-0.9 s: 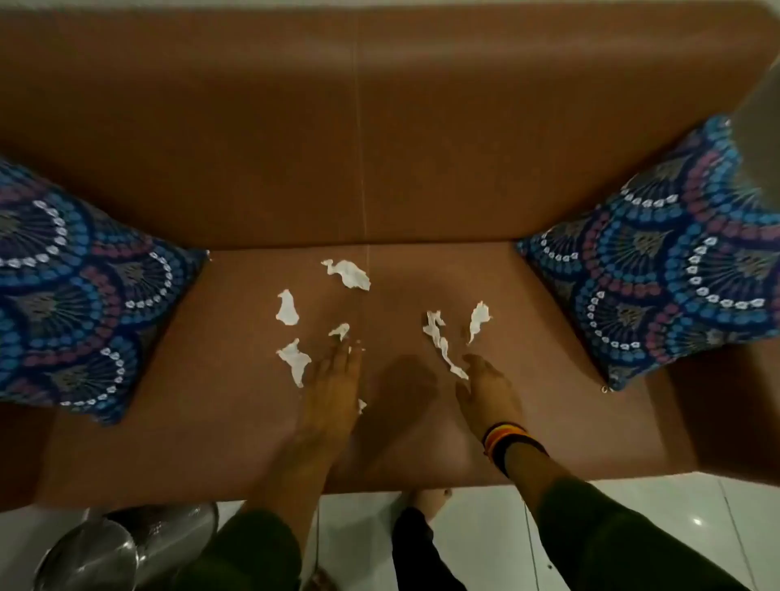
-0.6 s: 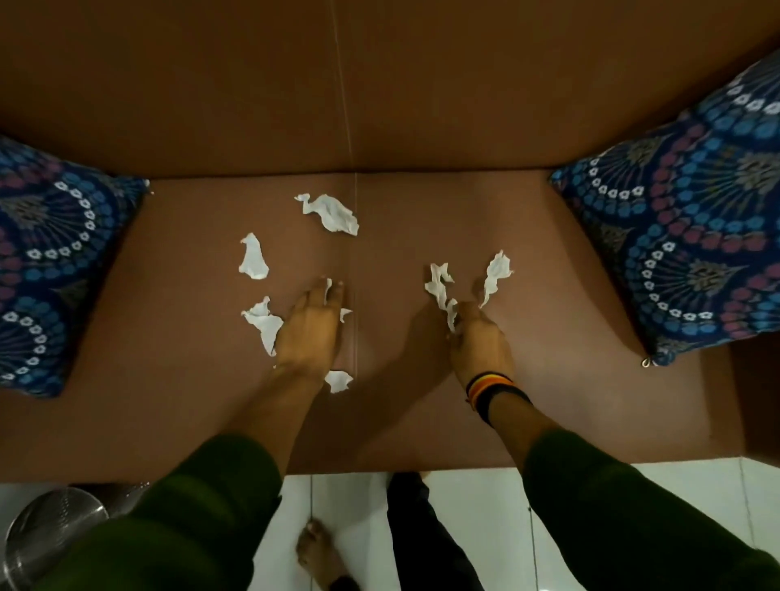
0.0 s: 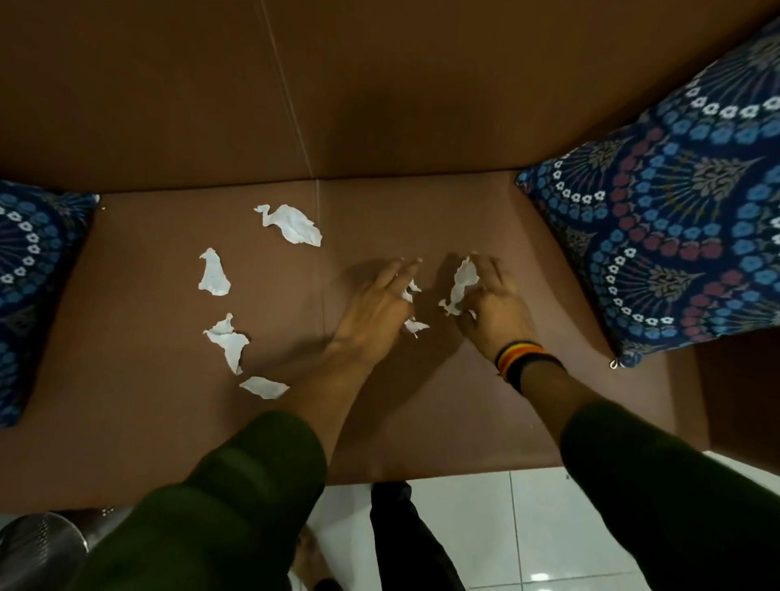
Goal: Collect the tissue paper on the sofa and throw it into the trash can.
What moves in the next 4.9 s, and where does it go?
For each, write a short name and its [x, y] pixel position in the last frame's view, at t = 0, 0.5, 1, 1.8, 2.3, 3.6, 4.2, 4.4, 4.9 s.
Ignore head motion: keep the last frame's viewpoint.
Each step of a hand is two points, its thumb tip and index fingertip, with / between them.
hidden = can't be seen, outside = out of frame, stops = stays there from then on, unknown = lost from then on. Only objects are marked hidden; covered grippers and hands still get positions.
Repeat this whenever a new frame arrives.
twisted white tissue piece: [413, 311] [375, 355] [103, 542] [45, 567] hidden hidden hidden hidden hidden
white tissue piece: [463, 281] [423, 350] [117, 527] [9, 587] hidden hidden hidden hidden hidden
large crumpled white tissue piece: [292, 225] [292, 225] [292, 225] [292, 225] [292, 225] [275, 221] [191, 340] [165, 371] [215, 347]
white tissue piece: [213, 274] [213, 274] [213, 274] [213, 274] [213, 274] [220, 273] [158, 363] [147, 373] [198, 342]
long white tissue piece: [264, 388] [264, 388] [264, 388] [264, 388] [264, 388] [303, 268] [214, 375] [194, 406] [240, 380]
left hand: [394, 321]/[408, 316] [353, 355]/[366, 330] [54, 585]/[74, 564] outside/[7, 579] [44, 547]/[12, 507] [208, 275]/[212, 282] [124, 374]/[139, 374] [113, 405]/[122, 405] [177, 356]/[171, 350]
right hand: [466, 318]/[461, 312] [438, 368]/[427, 344] [147, 534]/[134, 520] [24, 588]/[24, 567] [122, 543]/[79, 489] [286, 245]/[287, 230] [207, 362]/[192, 369] [188, 387]/[163, 398] [230, 359]/[222, 358]

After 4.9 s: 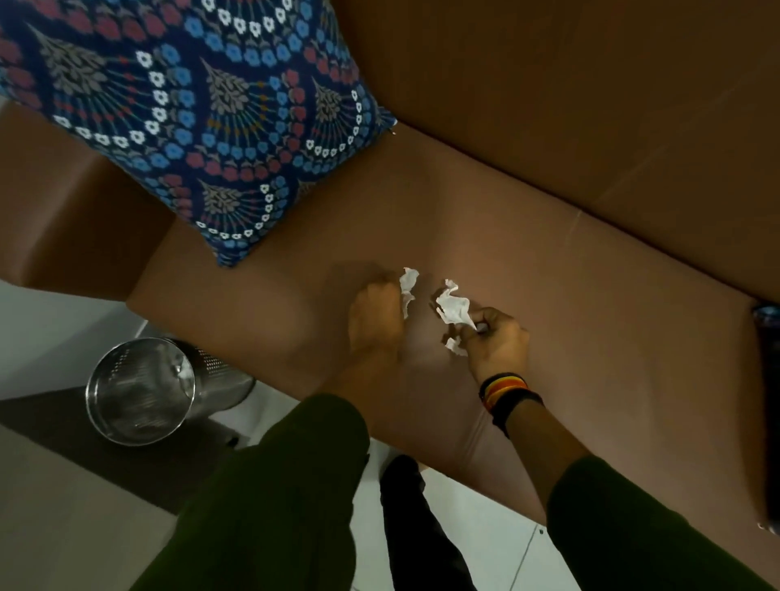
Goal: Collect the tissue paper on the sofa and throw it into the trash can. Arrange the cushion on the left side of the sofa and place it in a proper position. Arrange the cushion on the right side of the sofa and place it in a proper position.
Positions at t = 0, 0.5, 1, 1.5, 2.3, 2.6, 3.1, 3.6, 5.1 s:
large crumpled white tissue piece: [453, 307] [293, 341] [50, 403] hidden hidden hidden hidden hidden hidden
white tissue piece: [408, 288] [239, 339] [48, 417] hidden hidden hidden hidden hidden hidden
blue patterned cushion: [201, 97] [201, 97] [201, 97] [201, 97] [198, 66] [215, 51] [397, 85] [378, 94] [378, 94]
blue patterned cushion: [769, 390] [769, 390] [769, 390] [769, 390] [769, 390] [769, 390] [769, 390] [769, 390] outside
left hand: [402, 292]/[391, 283] [249, 330]/[257, 327] [78, 412]/[86, 406] [97, 413]/[97, 388] [188, 128]/[108, 143] [199, 74]/[117, 75] [352, 55]/[284, 19] outside outside
right hand: [464, 325]/[460, 320] [338, 332]/[326, 334] [122, 390]/[120, 384] [135, 398]/[138, 372] outside outside [448, 115]/[499, 96] outside outside

